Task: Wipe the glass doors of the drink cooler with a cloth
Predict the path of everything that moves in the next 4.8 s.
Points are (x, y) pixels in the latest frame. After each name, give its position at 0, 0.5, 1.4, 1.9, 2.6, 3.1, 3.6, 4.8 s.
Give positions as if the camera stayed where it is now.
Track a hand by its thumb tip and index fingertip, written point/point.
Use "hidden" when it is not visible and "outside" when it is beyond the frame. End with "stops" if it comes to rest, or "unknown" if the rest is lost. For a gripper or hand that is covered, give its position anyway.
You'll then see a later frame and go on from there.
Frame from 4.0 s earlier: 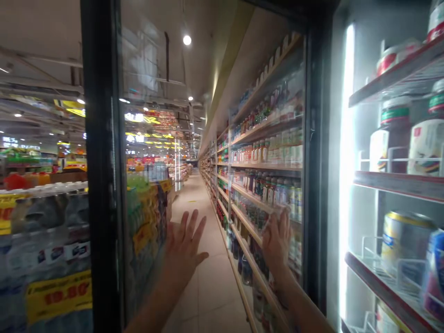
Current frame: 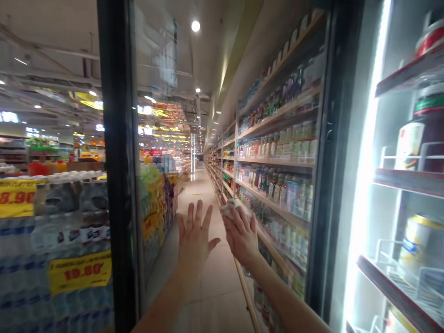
small white cloth: (232, 211) (266, 207) (302, 200) (289, 186) (292, 178) (309, 169) (275, 157) (304, 145)
left hand: (216, 233)/(212, 205) (214, 233)/(211, 206) (214, 232)/(211, 206) (217, 219)/(215, 190) (216, 211)/(214, 183) (215, 207)/(211, 176) (207, 192)/(201, 161) (204, 176)/(194, 142)
right hand: (237, 226)/(231, 212) (259, 221)/(257, 207) (285, 211)/(288, 197) (269, 206)/(269, 190) (279, 191)/(280, 177) (284, 181)/(288, 165) (259, 176)/(259, 160) (278, 159)/(281, 144)

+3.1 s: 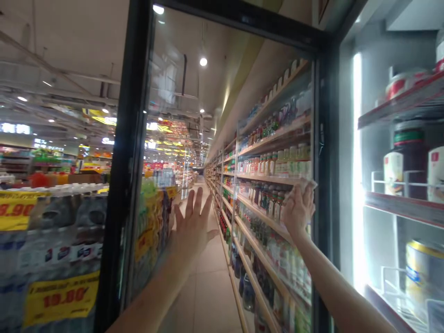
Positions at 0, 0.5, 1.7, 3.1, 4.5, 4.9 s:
small white cloth: (304, 191) (271, 179) (298, 169) (281, 136) (201, 137) (154, 114)
left hand: (214, 228)/(211, 196) (207, 213)/(202, 182) (204, 196)/(196, 164) (196, 184)/(190, 150) (219, 152)/(220, 135) (191, 130)/(182, 116)
right hand: (281, 202)/(285, 186) (257, 197)/(257, 181) (275, 180)/(277, 167) (264, 148)/(266, 135) (212, 164)/(215, 136) (238, 161)/(243, 141)

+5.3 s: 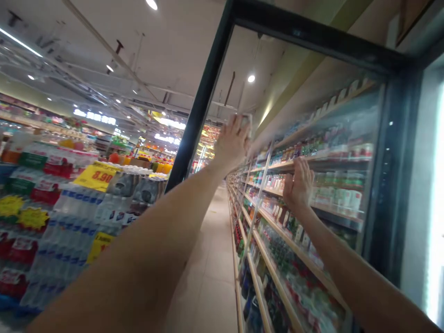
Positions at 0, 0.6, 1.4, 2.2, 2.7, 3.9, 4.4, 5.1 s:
small white cloth: (241, 127) (271, 177) (257, 196) (276, 204) (239, 226) (234, 249) (248, 242) (247, 247)
left hand: (256, 147)/(258, 131) (258, 186)/(270, 176) (244, 204)/(257, 196) (266, 220)/(279, 211) (227, 225)/(245, 220) (221, 254)/(237, 248) (235, 251)/(251, 247) (235, 251)/(251, 244)
right hand: (289, 175)/(295, 158) (295, 177)/(299, 159) (289, 176)/(292, 160) (304, 188)/(305, 172) stops

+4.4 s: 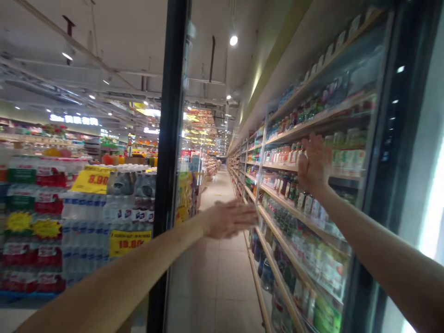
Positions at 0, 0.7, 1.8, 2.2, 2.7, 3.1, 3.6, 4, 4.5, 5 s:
small white cloth: (249, 216) (248, 222) (226, 139) (227, 131) (275, 160) (259, 151) (260, 178) (234, 164) (204, 155) (237, 225)
left hand: (237, 227)/(253, 220) (237, 227)/(252, 218) (238, 163)/(241, 144) (244, 155)/(246, 134) (262, 169)/(270, 149) (253, 165)/(259, 147) (249, 188)/(262, 173) (237, 181)/(244, 164) (220, 184)/(222, 165) (228, 232)/(240, 218)

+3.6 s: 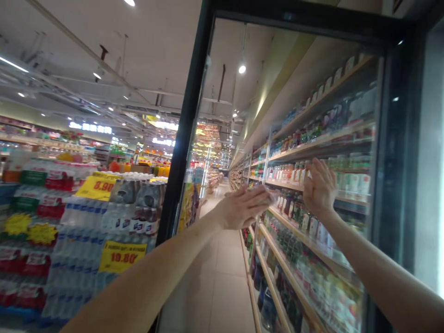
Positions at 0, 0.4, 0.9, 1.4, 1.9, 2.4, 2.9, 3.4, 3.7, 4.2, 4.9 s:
small white cloth: (265, 197) (240, 182) (212, 172) (241, 246) (236, 247) (214, 186) (250, 213) (272, 201) (280, 205) (273, 180) (215, 141)
left hand: (254, 207)/(267, 192) (243, 199)/(250, 182) (225, 201)/(228, 182) (231, 253)/(243, 239) (229, 262)/(242, 250) (226, 214)/(229, 197) (244, 229)/(256, 214) (262, 212)/(275, 200) (269, 215)/(282, 203) (264, 191)/(274, 176) (234, 157)/(228, 140)

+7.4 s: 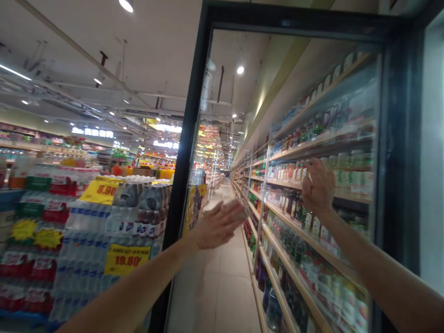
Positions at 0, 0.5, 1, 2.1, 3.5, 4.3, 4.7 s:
small white cloth: (237, 211) (248, 199) (228, 160) (275, 162) (268, 185) (268, 194) (360, 218)
left hand: (230, 226)/(241, 213) (240, 213)/(252, 200) (237, 184)/(241, 168) (234, 183)/(233, 166) (238, 194)/(238, 174) (240, 205)/(239, 185) (241, 205)/(239, 185)
right hand: (304, 178)/(303, 165) (305, 178)/(304, 166) (306, 177)/(304, 165) (273, 179)/(271, 164) (278, 198)/(272, 186) (267, 211)/(265, 197) (329, 226)/(335, 211)

